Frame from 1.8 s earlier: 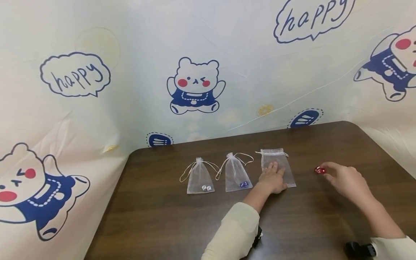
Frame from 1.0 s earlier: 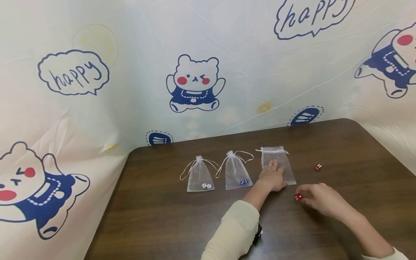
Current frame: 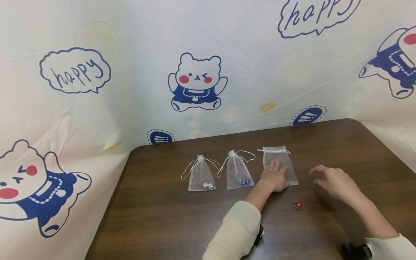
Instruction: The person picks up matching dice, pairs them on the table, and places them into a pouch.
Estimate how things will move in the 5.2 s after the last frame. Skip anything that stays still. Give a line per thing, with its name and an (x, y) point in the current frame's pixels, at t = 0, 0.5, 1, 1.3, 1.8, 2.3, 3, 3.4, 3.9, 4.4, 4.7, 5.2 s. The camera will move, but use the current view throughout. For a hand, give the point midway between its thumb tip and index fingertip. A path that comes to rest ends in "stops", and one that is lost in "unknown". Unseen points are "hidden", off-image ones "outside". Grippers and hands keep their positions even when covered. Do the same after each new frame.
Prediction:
red die: (320, 167) (320, 167) (321, 167) (321, 167) (324, 166) (321, 179) (308, 212) (306, 214) (307, 218) stops
sheer white drawstring pouch: (279, 163) (279, 163) (279, 163) (279, 163) (279, 163) (279, 163) (279, 163) (279, 163) (279, 163) (281, 167) (292, 172) (288, 180)
right hand: (307, 179) (316, 167) (316, 168) (317, 169) (319, 169) (315, 183) (302, 216) (301, 219) (305, 213) (303, 206) (300, 185) (294, 180)

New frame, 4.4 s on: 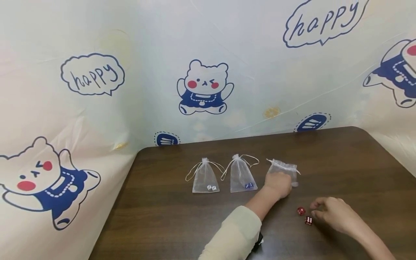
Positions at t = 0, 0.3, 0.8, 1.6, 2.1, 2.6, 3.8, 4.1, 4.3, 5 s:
red die: (309, 220) (309, 220) (309, 220) (309, 220) (309, 220) (309, 220) (308, 220) (309, 215) (311, 210) (309, 188)
sheer white drawstring pouch: (284, 171) (295, 176) (290, 183) (289, 179) (282, 190) (281, 189) (269, 184) (269, 185) (269, 185) (271, 188)
left hand: (282, 187) (285, 181) (294, 198) (275, 196) (261, 179) (263, 188) (253, 184) (255, 185) (255, 185) (256, 188)
right hand: (306, 210) (303, 189) (297, 184) (298, 177) (289, 187) (286, 191) (299, 220) (301, 218) (303, 214) (303, 190)

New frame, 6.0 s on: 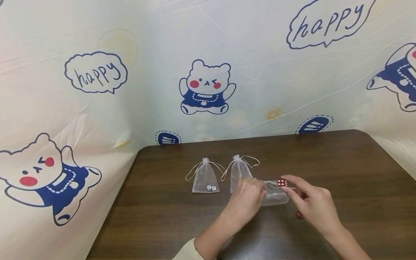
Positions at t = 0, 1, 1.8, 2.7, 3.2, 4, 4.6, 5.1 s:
red die: (300, 214) (300, 214) (300, 214) (300, 213) (300, 198) (302, 185) (302, 180) (298, 180)
red die: (283, 183) (262, 196) (261, 199) (261, 198) (262, 200) stops
right hand: (278, 185) (287, 185) (290, 197) (294, 215) (295, 201) (296, 187) (299, 184) (294, 185)

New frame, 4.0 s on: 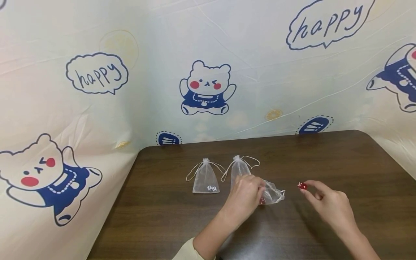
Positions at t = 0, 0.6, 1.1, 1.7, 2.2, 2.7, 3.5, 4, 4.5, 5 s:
red die: (302, 186) (302, 180) (298, 180) (279, 190) hidden hidden hidden hidden hidden hidden
sheer white drawstring pouch: (272, 193) (271, 193) (272, 193) (271, 194) (271, 193) (271, 193) (277, 192) (281, 189) (286, 192) (286, 191)
left hand: (259, 188) (260, 188) (260, 189) (261, 189) (260, 189) (260, 189) (260, 186) (256, 185) (253, 181) (249, 176)
right hand: (296, 187) (299, 184) (294, 185) (277, 193) (281, 188) (279, 189) (299, 182) (315, 177) (330, 175) (334, 176)

